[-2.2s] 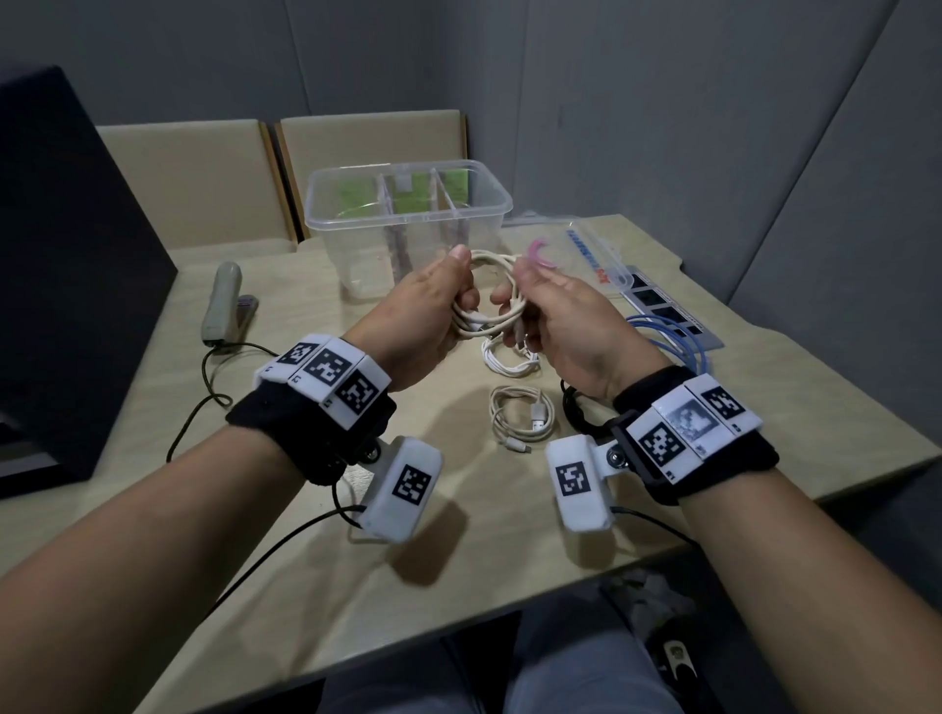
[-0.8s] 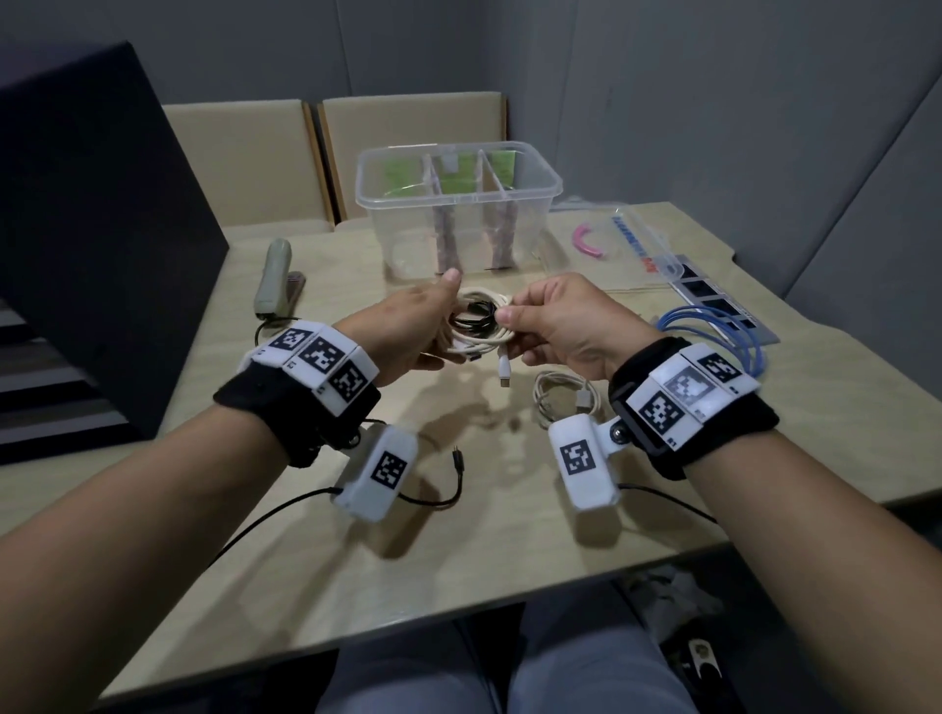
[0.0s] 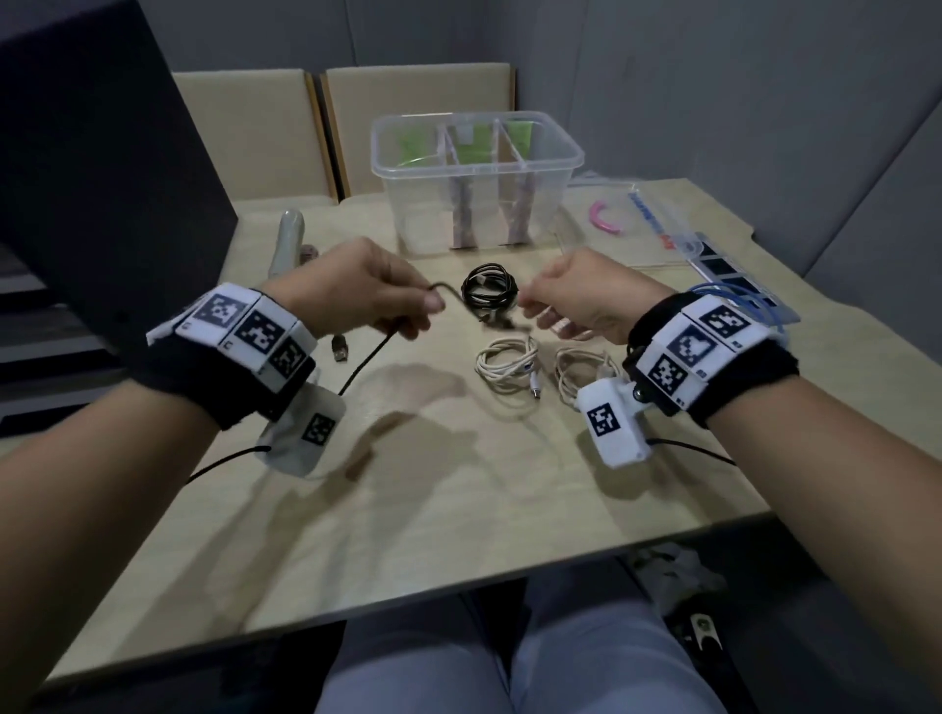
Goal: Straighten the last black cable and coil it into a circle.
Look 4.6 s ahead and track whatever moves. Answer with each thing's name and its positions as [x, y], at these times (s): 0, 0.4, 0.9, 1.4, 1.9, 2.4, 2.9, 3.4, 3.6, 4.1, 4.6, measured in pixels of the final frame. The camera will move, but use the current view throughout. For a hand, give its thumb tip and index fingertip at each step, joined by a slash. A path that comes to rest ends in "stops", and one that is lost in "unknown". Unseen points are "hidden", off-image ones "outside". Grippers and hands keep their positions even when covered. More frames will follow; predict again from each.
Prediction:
black USB cable: [419, 302] [452, 217] [502, 216] [512, 280] [526, 231] [523, 259] [563, 211] [592, 220] [537, 259] [577, 252] [556, 264]
left hand: [442, 300]/[444, 305] [438, 227]/[440, 243] [459, 247]/[464, 262] [486, 269]/[469, 286] [479, 276]/[492, 261] [489, 221]/[482, 248] [512, 248]/[511, 259] [542, 265]/[530, 281] [521, 256]/[509, 255] [547, 212]/[559, 252] [552, 199]/[525, 254]
right hand: [518, 287]/[518, 308] [496, 252]/[499, 245] [553, 207]/[550, 241] [530, 268]/[511, 261] [547, 190]/[521, 215] [525, 229]/[506, 250] [593, 144]/[577, 185] [568, 213]/[564, 247] [537, 248]/[548, 296] [576, 175]/[587, 231] [558, 244]/[535, 237]

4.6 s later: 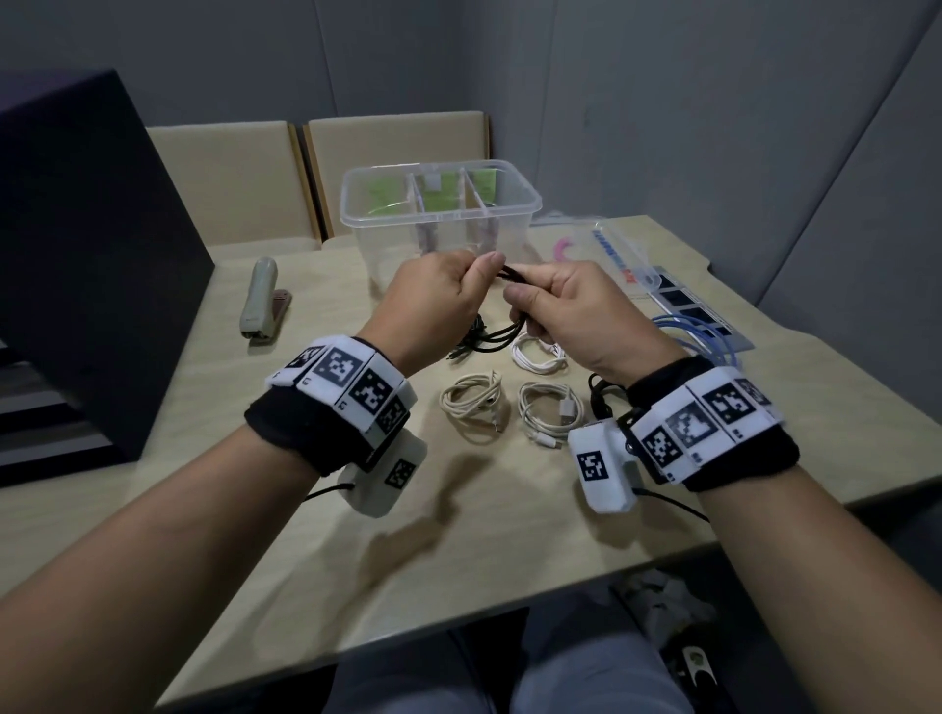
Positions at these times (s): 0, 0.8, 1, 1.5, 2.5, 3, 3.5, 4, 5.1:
black USB cable: [500, 309] [511, 281] [514, 297] [534, 299] [530, 301] [531, 304] [528, 311] [521, 288] [506, 283]
left hand: [498, 248]/[476, 298] [483, 250]/[480, 255] [492, 263]/[499, 271] [533, 300]/[532, 310] [514, 313]/[511, 313] [517, 335]/[524, 318] [476, 290]/[477, 289] [491, 291]/[484, 284] [490, 285]/[475, 282]
right hand: [508, 288]/[487, 282] [533, 278]/[522, 285] [536, 285]/[522, 294] [552, 276]/[544, 287] [548, 280]/[538, 280] [552, 287]/[538, 294] [552, 298]/[536, 302] [544, 274]/[537, 266] [528, 299]/[519, 276]

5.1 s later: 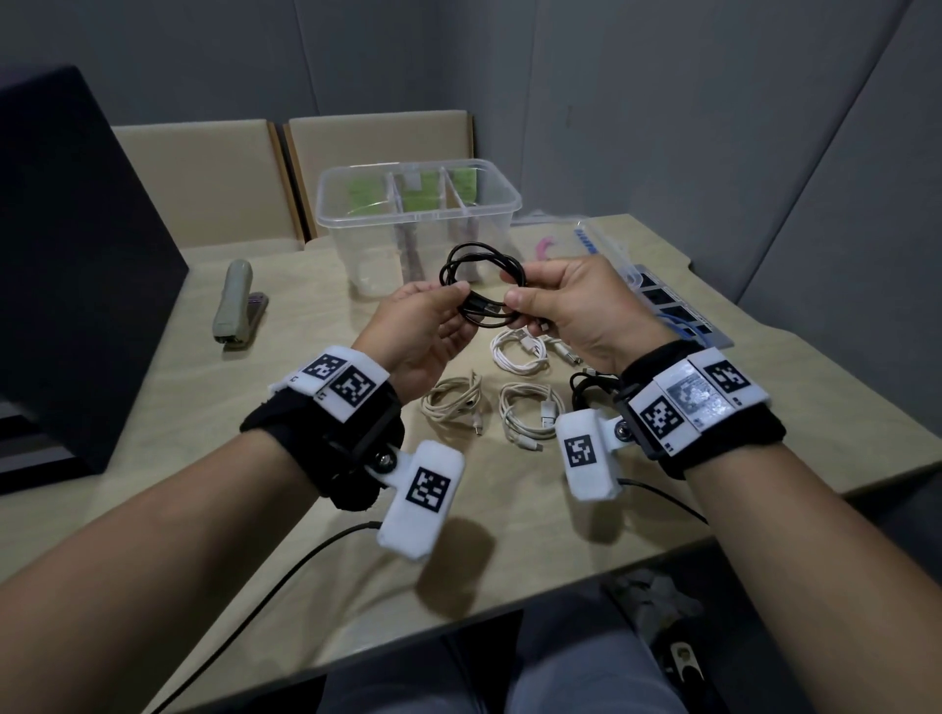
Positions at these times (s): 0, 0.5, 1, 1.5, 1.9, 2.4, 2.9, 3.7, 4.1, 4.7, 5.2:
black USB cable: [483, 284] [492, 284] [494, 277] [483, 279] [492, 277] [496, 284] [482, 311] [480, 339] [494, 318] [478, 340] [478, 280]
left hand: [467, 286]/[452, 284] [480, 299]/[469, 288] [482, 278]/[489, 271] [464, 265]/[450, 272] [474, 265]/[462, 267] [484, 284]/[491, 291] [454, 249]/[462, 299] [481, 286]/[463, 331] [482, 255]/[485, 307] [452, 310]/[452, 321] [438, 325]/[436, 325]
right hand: [505, 300]/[496, 277] [511, 300]/[502, 274] [507, 300]/[492, 276] [502, 299]/[485, 280] [511, 295]/[496, 274] [516, 291]/[510, 272] [495, 316]/[489, 303] [505, 312]/[509, 311] [499, 317]/[522, 309] [496, 326]/[504, 319] [494, 269]/[501, 257]

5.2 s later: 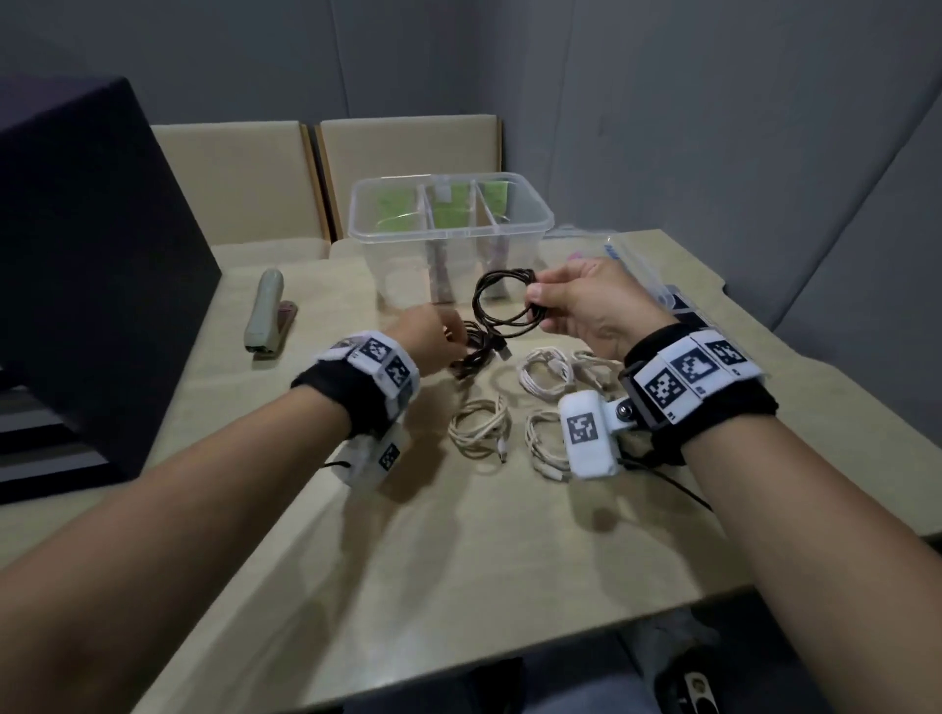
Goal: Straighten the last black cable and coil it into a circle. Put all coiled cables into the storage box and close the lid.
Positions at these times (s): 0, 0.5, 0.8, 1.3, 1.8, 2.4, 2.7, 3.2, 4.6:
black USB cable: [508, 302] [479, 240] [458, 198] [413, 220] [406, 264] stops
thin black coiled cable: [474, 346] [456, 318] [392, 215] [384, 235] [402, 272] stops
thick black coiled cable: [617, 428] [617, 428] [617, 428] [617, 428] [617, 428] [617, 428] [633, 426] [636, 433] [402, 281]
beige coiled cable: [548, 445] [548, 445] [548, 445] [548, 445] [548, 445] [548, 445] [548, 445] [568, 442] [464, 288]
left hand: [465, 345]/[463, 344] [452, 309]/[438, 319] [390, 198]/[381, 208] [386, 210]/[370, 220] [396, 261]/[379, 260] [481, 275]/[470, 274] [546, 386]/[551, 385] [554, 389]/[548, 389] [416, 284]/[411, 282]
right hand: [526, 294]/[533, 282] [494, 232]/[499, 220] [470, 200]/[477, 186] [411, 216]/[420, 211] [441, 264]/[426, 248] [557, 286]/[547, 282] [643, 398]/[636, 398] [634, 404]/[643, 400] [469, 218]/[454, 211]

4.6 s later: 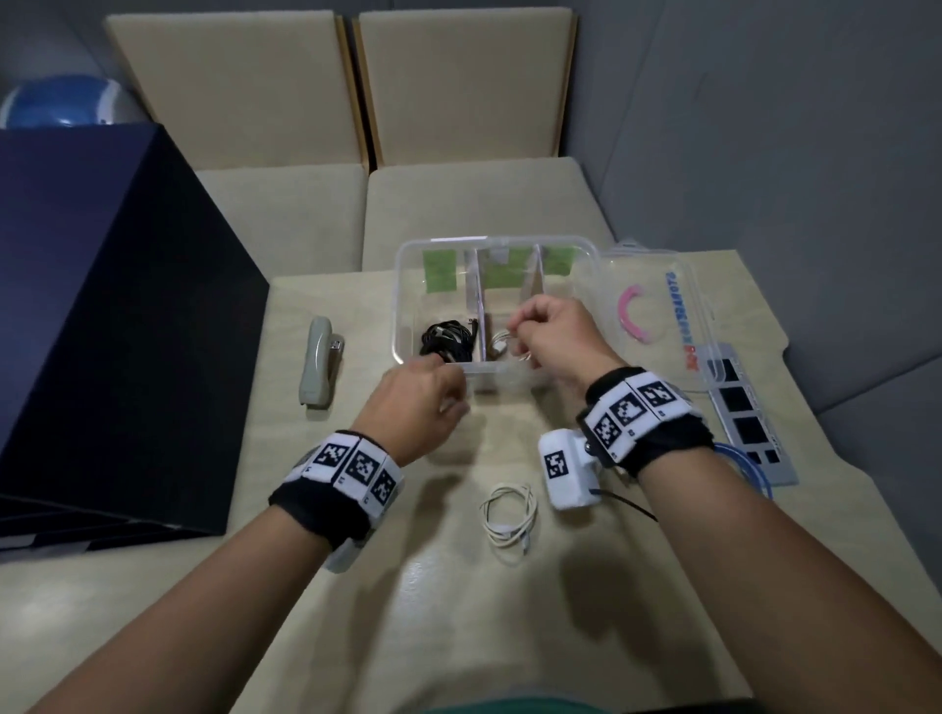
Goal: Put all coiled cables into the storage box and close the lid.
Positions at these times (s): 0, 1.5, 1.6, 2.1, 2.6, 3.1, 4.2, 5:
beige cable: [508, 517] [507, 325] [517, 340] stops
white coiled cable: hidden [529, 296] [518, 325] stops
off-white coiled cable: hidden hidden hidden [644, 453] [645, 444] [537, 276] [526, 329] [526, 329]
blue coiled cable: hidden hidden hidden [702, 490] [711, 455] [666, 279] [576, 324] [576, 324]
clear lid with pink handle: [648, 317] [648, 317] [648, 317] [648, 317] [648, 317] hidden [652, 316] [697, 298]
left hand: [462, 402]/[457, 397] [509, 323]/[497, 335] [507, 324]/[504, 323] [614, 457]/[626, 447] [640, 455]/[624, 433] [550, 285]/[527, 273] [535, 361]/[531, 355] [551, 358]/[553, 362]
right hand: [522, 328]/[507, 329] [546, 295]/[541, 301] [560, 289]/[554, 293] [701, 467]/[713, 477] [677, 481]/[677, 477] [695, 272]/[684, 278] [663, 382]/[655, 373] [710, 332]/[697, 311]

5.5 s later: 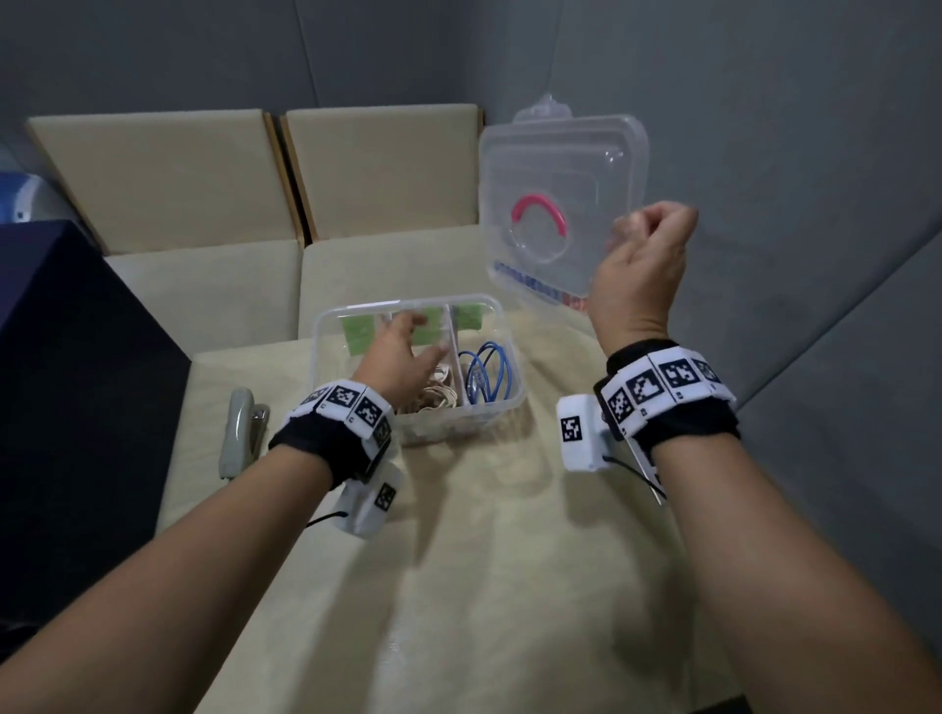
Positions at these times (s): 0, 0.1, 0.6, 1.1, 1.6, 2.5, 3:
clear lid with pink handle: [559, 218] [534, 216] [424, 325] [422, 358] stops
left hand: [447, 341]/[426, 317] [422, 308]/[386, 288] [310, 346]/[315, 348] [317, 362]/[301, 364] [314, 365]/[285, 359] [323, 374]/[301, 369] [321, 375]/[312, 381]
right hand: [640, 232]/[638, 219] [640, 222]/[635, 219] [531, 324]/[525, 293] [518, 335]/[521, 316] [516, 338]/[513, 316] [507, 341]/[525, 338] [516, 343]/[527, 345]

